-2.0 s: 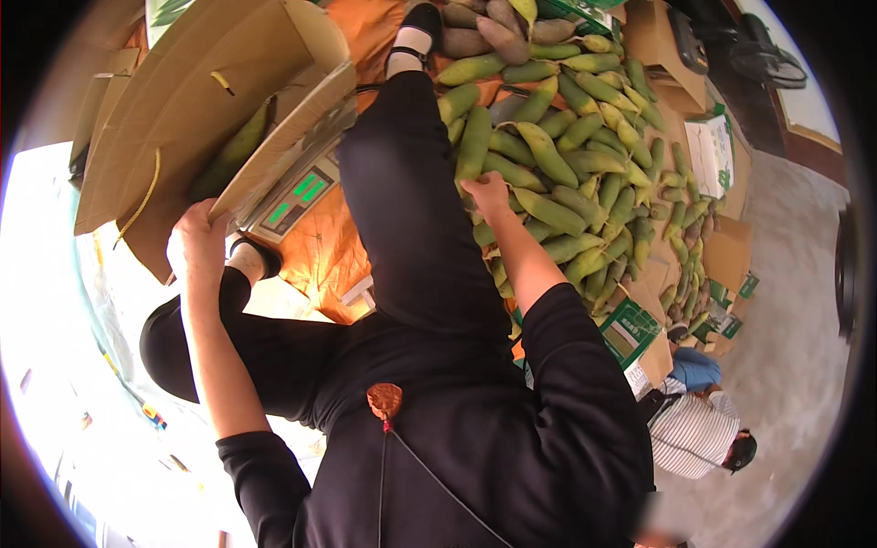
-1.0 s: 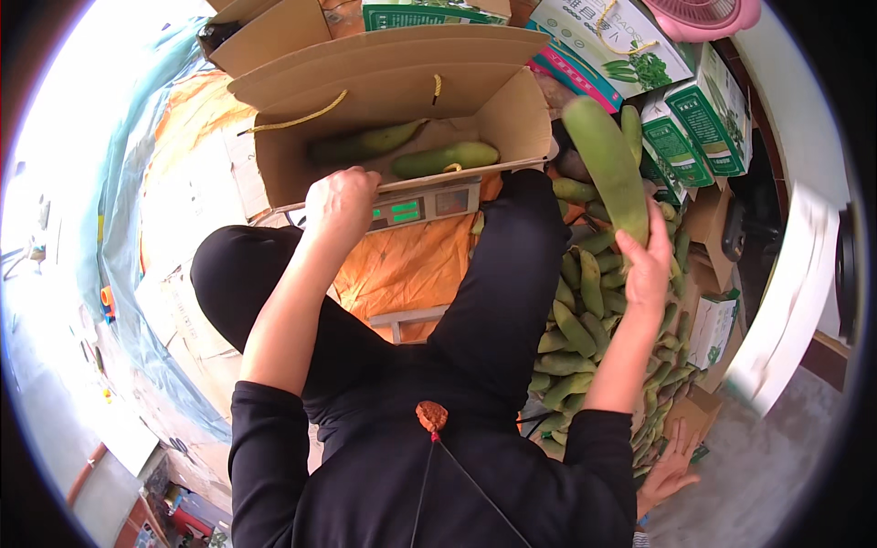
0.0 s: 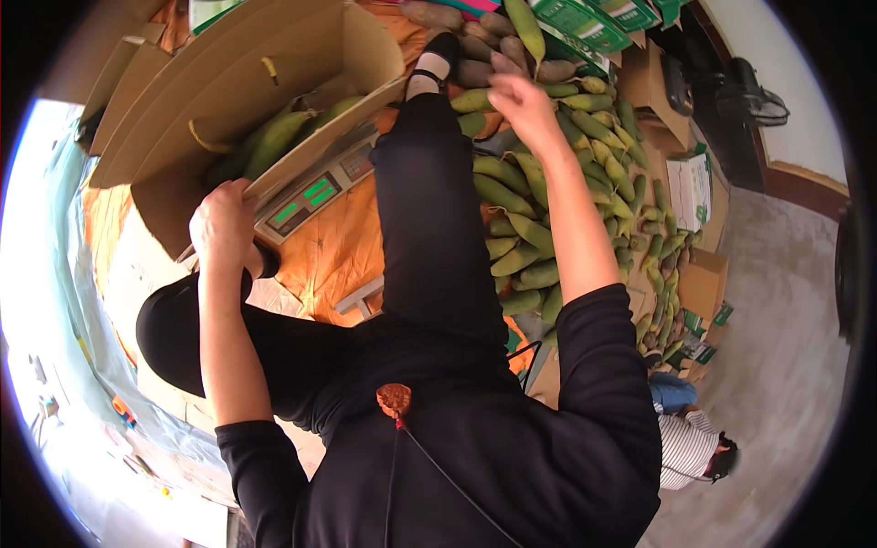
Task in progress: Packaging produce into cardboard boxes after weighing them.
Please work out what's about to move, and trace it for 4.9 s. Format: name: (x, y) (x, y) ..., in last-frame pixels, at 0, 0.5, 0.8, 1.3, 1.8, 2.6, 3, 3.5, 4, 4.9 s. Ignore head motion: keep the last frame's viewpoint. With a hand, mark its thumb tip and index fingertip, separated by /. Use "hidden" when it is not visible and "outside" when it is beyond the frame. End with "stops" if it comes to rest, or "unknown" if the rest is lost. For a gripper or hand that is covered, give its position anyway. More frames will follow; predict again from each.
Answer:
tapered green radish: hidden (517, 227) (517, 229) (529, 176) (286, 56) (320, 95) stops
plump green radish: hidden hidden hidden hidden hidden (449, 207) (449, 207) (441, 185) (503, 171) (239, 154)
left hand: (252, 199)/(247, 187) (240, 201)/(236, 191) (247, 202)/(242, 193) (251, 204)/(251, 195) (255, 202)/(252, 193) (250, 198)/(242, 189) (236, 198)/(229, 191) (242, 203)/(237, 190) (256, 204)/(254, 195) (248, 209)/(245, 209)
right hand: (490, 96)/(492, 81) (519, 238)/(525, 220) (534, 238)/(534, 226) (523, 201)/(536, 178) (320, 89)/(295, 20) (471, 220)/(468, 211) (470, 262)/(473, 252) (425, 203)/(440, 184) (496, 177)/(511, 158) (258, 139)/(266, 105)

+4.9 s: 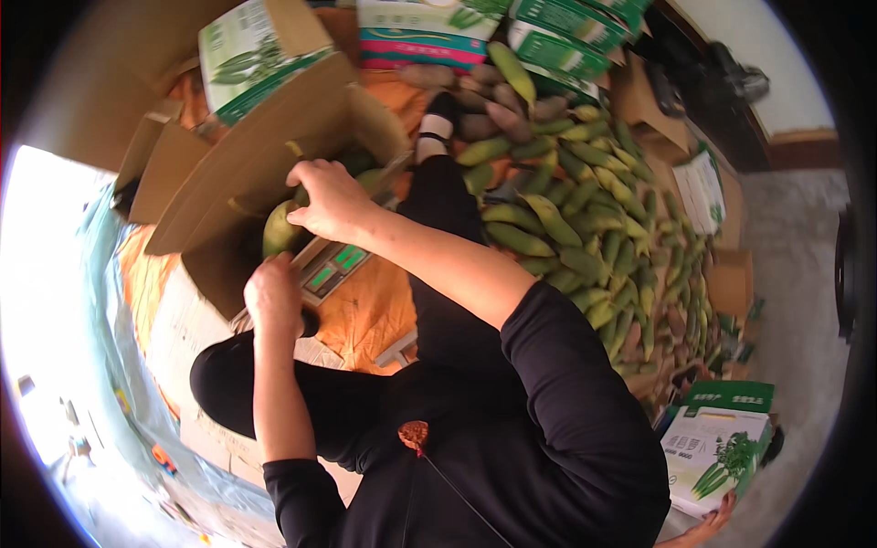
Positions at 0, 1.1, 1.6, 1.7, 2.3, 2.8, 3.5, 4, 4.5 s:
plump green radish: (284, 226) (323, 218) hidden hidden hidden hidden (310, 225) stops
green radish with thin root: hidden hidden hidden hidden (511, 297) (499, 300) (512, 212) (282, 184) (270, 222)
right hand: (296, 212)/(300, 182) (326, 199)/(329, 181) (282, 243)/(291, 222) (271, 232)/(277, 211) (501, 248)/(502, 250) (482, 308)/(477, 297) (507, 227)/(517, 194) (238, 236)/(220, 208) (390, 210)/(394, 188)

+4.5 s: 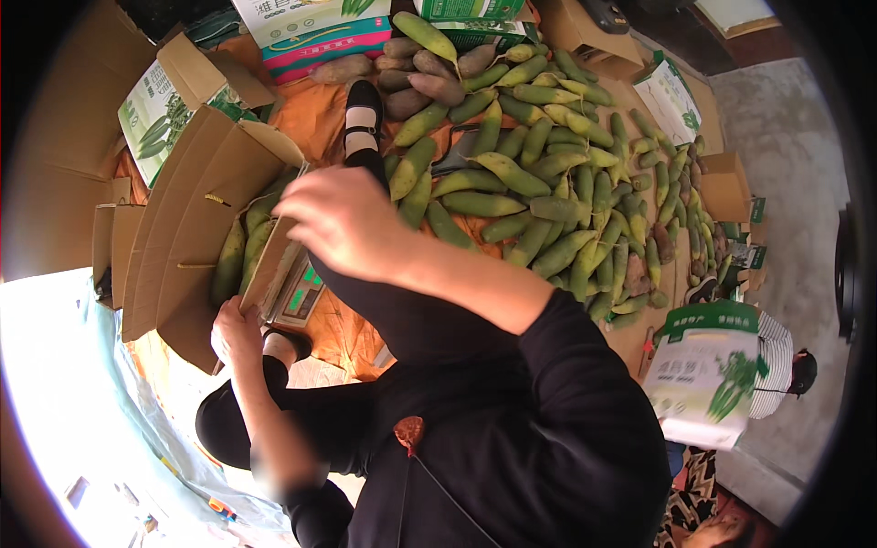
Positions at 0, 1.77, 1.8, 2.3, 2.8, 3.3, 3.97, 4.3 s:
large green radish: hidden (353, 85) (325, 94) (279, 193) (259, 204) stops
left hand: (251, 309)/(244, 303) (258, 304)/(256, 306) (258, 304)/(257, 306) (259, 300)/(257, 303) (250, 305)/(248, 305) (268, 326)/(225, 295) (290, 334)/(236, 309) (289, 336)/(236, 312)
right hand: (297, 236)/(290, 216) (308, 136)/(313, 50) (268, 160)/(258, 67) (245, 258)/(216, 235) (395, 159)/(391, 141) (466, 278)/(467, 268) (469, 240)/(472, 236) (453, 222)/(446, 213)

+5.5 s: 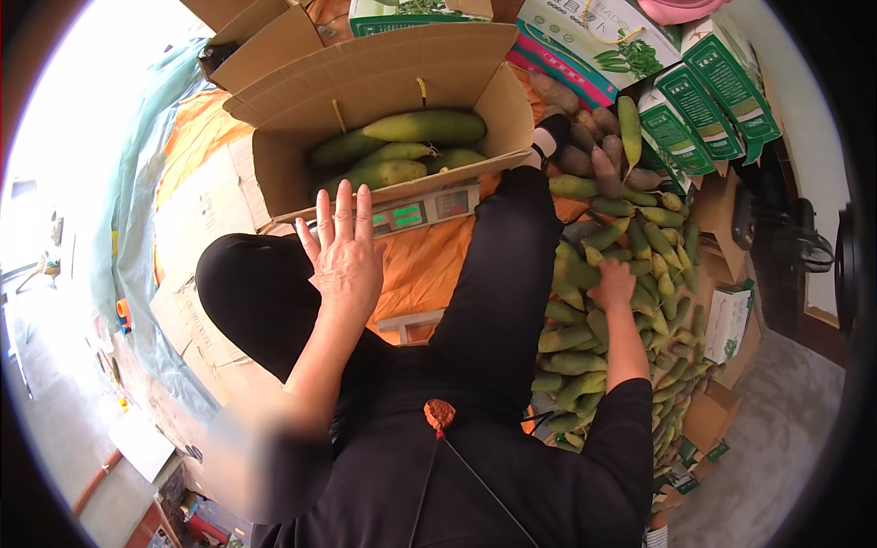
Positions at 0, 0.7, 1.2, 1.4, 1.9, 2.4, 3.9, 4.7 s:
cardboard produce box with yellow handles: (386, 123) (386, 123) (386, 123) (386, 123) (386, 123) (386, 123) (223, 217) (299, 416)
curved green radish with root: (611, 278) (412, 113) (412, 135) (436, 98) (599, 213) (599, 281) stops
right hand: (597, 299)/(600, 271) (465, 136)/(466, 89) (461, 148)/(456, 109) (489, 121)/(495, 75) (589, 249)/(601, 237) (556, 311)/(571, 295) (288, 116)/(310, 100) (225, 311)/(232, 301)

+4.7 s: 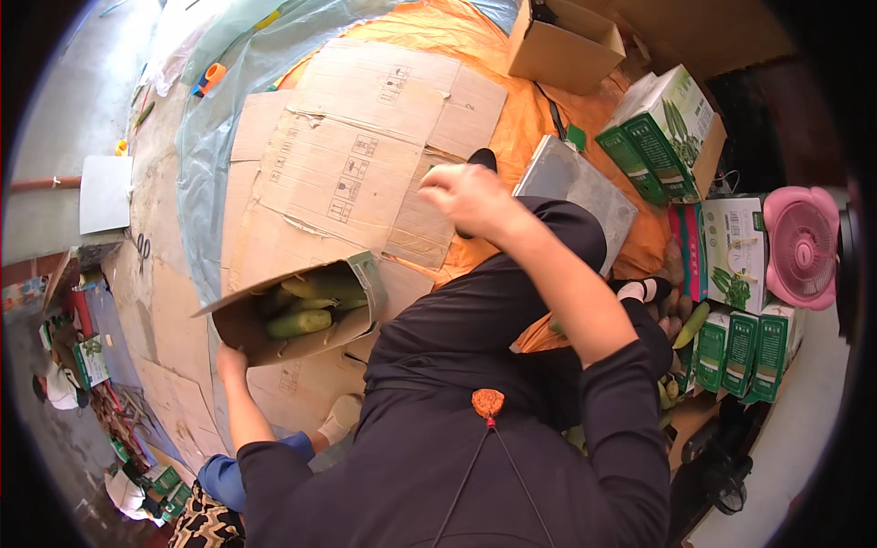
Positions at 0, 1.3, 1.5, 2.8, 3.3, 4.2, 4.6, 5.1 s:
cardboard produce box with yellow handles: (776, 353) (776, 353) (776, 353) (776, 345) (763, 401) (709, 231) (638, 195) (632, 207)
left hand: (238, 345)/(234, 347) (343, 269)/(343, 260) (357, 248)/(357, 240) (596, 147)/(593, 138) (616, 173)/(630, 175) (618, 196)/(650, 178) (580, 214)/(583, 207) (571, 217)/(590, 203)
right hand: (424, 191)/(427, 188) (651, 280)/(648, 270) (664, 285)/(660, 276) (771, 386)/(763, 388) (750, 445)/(748, 441) (703, 336)/(714, 337) (706, 333)/(715, 326) (575, 376)/(575, 373)

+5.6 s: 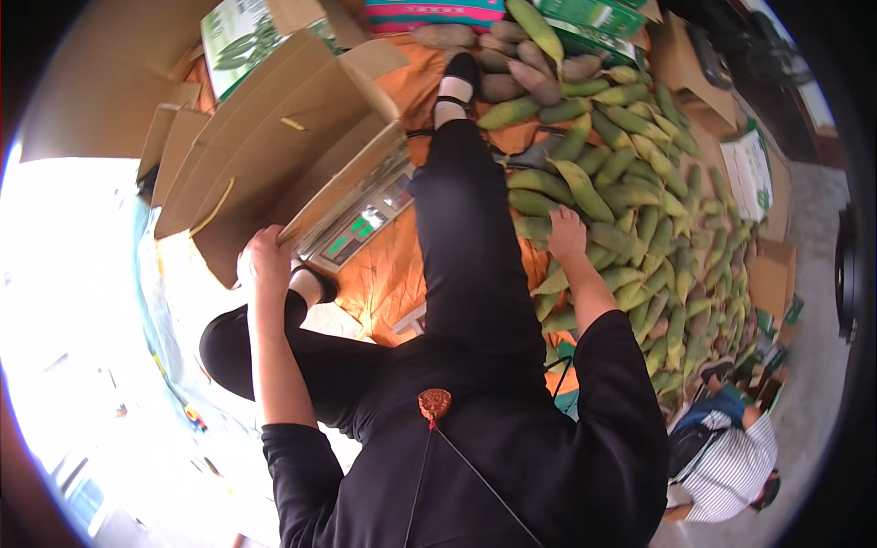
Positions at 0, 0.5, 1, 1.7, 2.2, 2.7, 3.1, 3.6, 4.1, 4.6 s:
green radish with pale tip: (541, 230) (554, 216) (553, 104) (301, 183) hidden hidden hidden (330, 184) stops
slender green radish: hidden hidden hidden hidden (522, 158) (531, 146) (516, 142) (516, 142) hidden hidden
green radish with long root: hidden hidden hidden hidden hidden (501, 205) (499, 196) (513, 162) (535, 108) (284, 149)
left hand: (289, 242)/(283, 234) (292, 245)/(288, 236) (295, 240)/(294, 233) (295, 235)/(295, 228) (282, 249)/(279, 236) (284, 241)/(279, 230) (284, 244)/(281, 235) (283, 259)/(285, 248) (296, 244)/(301, 234) (296, 240)/(302, 233)
right hand: (553, 234)/(553, 215) (546, 245)/(548, 226) (557, 144)/(573, 106) (321, 160)/(313, 150) (270, 176)/(263, 158) (524, 184)/(526, 178) (505, 210)/(512, 200) (497, 199)/(499, 188) (540, 113)/(562, 84) (312, 147)/(285, 122)

